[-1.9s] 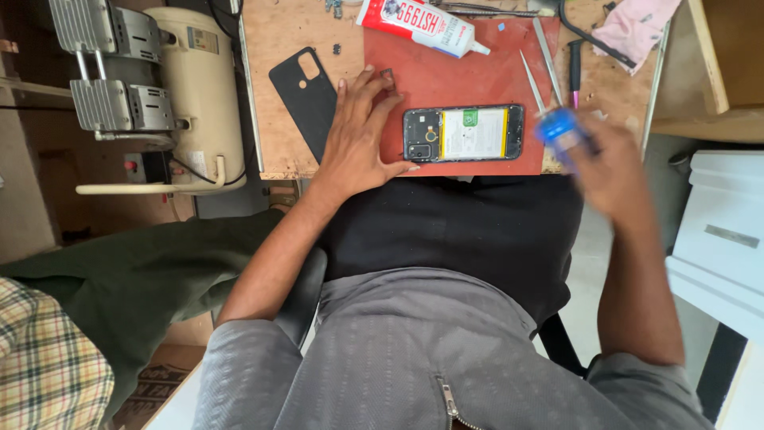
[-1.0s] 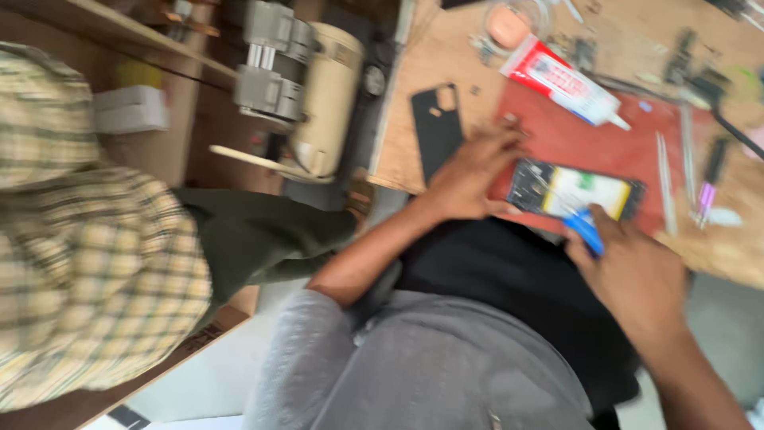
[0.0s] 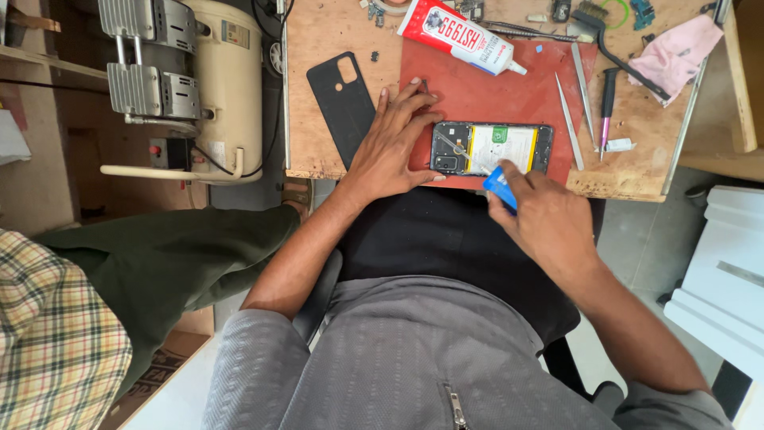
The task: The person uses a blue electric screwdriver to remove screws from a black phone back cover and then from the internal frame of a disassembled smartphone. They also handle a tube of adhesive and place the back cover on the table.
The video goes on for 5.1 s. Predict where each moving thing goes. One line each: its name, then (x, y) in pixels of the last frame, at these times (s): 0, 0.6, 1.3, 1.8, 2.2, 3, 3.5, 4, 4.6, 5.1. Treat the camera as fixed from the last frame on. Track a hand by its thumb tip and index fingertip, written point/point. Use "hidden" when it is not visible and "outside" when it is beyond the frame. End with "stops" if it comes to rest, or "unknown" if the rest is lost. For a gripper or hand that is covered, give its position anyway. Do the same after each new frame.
blue electric screwdriver: (501, 188) (502, 187) (501, 190) (502, 193) (501, 193) (501, 193) (500, 197) (496, 209) (504, 207) (506, 189)
right hand: (490, 197)/(506, 161) (491, 199)/(508, 161) (489, 200)/(507, 161) (492, 204)/(507, 166) (492, 205)/(505, 168) (492, 206)/(508, 169) (493, 212)/(508, 175) (490, 224)/(502, 186) (498, 223)/(513, 183) (498, 205)/(511, 165)

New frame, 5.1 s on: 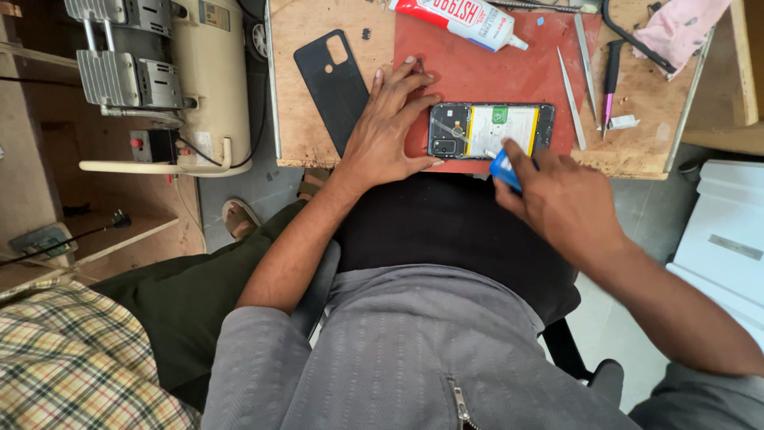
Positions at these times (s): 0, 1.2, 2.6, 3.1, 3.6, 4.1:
blue electric screwdriver: (506, 170) (507, 163) (503, 172) (502, 167) (500, 173) (502, 192)
right hand: (498, 187)/(510, 145) (497, 178)/(513, 136) (491, 183)/(507, 141) (493, 179)/(507, 138) (493, 183)/(507, 143) (496, 207)/(509, 166)

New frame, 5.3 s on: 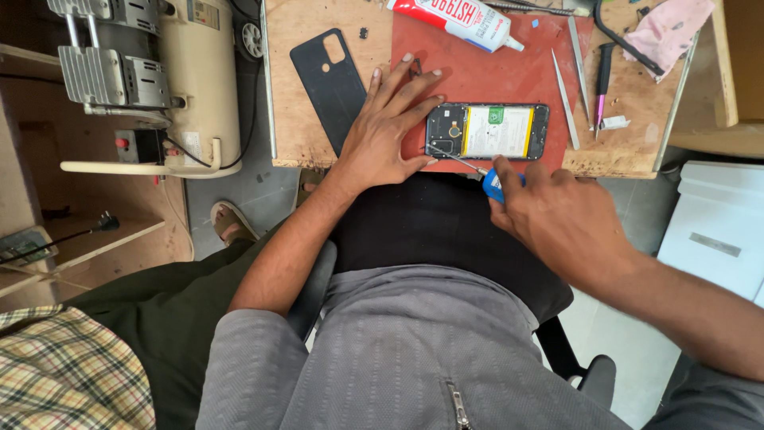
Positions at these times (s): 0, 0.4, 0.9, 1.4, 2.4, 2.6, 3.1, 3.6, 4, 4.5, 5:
blue electric screwdriver: (495, 185) (494, 185) (489, 193) (498, 199) (500, 202) stops
right hand: (494, 204)/(507, 159) (495, 207)/(508, 164) (493, 214)/(504, 171) (497, 217)/(506, 176) (492, 213)/(499, 174) stops

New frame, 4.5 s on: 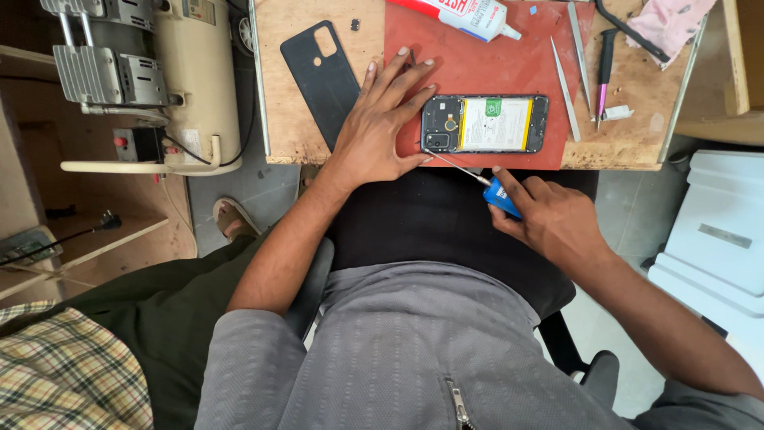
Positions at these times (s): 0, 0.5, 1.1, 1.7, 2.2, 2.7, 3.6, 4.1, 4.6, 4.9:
blue electric screwdriver: (501, 197) (499, 200) (495, 205) (493, 207) (493, 207) (488, 210) (487, 208) (454, 222) (454, 227) (462, 227)
left hand: (428, 162)/(435, 87) (429, 162)/(434, 88) (429, 164)/(435, 92) (430, 165)/(434, 93) (427, 184)/(431, 91) (433, 178)/(433, 91) (426, 161)/(429, 99) (427, 160)/(432, 92) (427, 163)/(434, 107) (423, 162)/(431, 123)
right hand: (494, 209)/(499, 168) (493, 210)/(496, 170) (487, 213)/(493, 175) (486, 214)/(490, 176) (484, 214)/(490, 177) (481, 215)/(487, 181) (476, 216)/(487, 178) (442, 220)/(462, 192) (441, 223)/(456, 198) (451, 231)/(464, 203)

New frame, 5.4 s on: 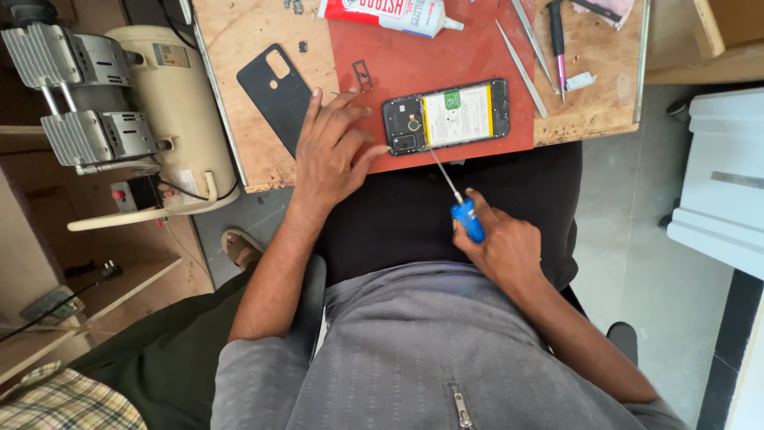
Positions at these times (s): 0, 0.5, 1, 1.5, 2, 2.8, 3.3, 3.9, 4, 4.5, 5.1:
blue electric screwdriver: (468, 220) (462, 222) (462, 222) (458, 221) (457, 221) (456, 224) (453, 225) (460, 224) (462, 223) (456, 222) (479, 217)
left hand: (386, 148)/(367, 142) (347, 124)/(352, 117) (363, 125)/(354, 97) (407, 163)/(390, 92) (405, 161)/(390, 95) (404, 158)/(391, 94) (405, 164)/(391, 95) (404, 161)/(390, 95) (405, 159)/(389, 96) (410, 155)/(390, 103) (414, 156)/(394, 107)

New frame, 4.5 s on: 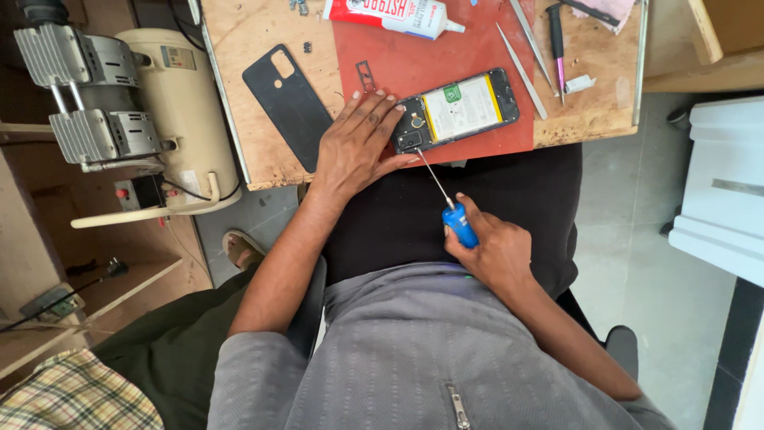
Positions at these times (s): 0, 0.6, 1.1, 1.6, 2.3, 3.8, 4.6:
blue electric screwdriver: (460, 225) (483, 220) (473, 223) (472, 223) (487, 218) (508, 211) (499, 212)
right hand: (451, 227)/(463, 193) (468, 223)/(484, 190) (462, 224)/(476, 191) (459, 225)/(475, 192) (475, 218)/(493, 185) (494, 210)/(513, 179) (487, 214)/(505, 183)

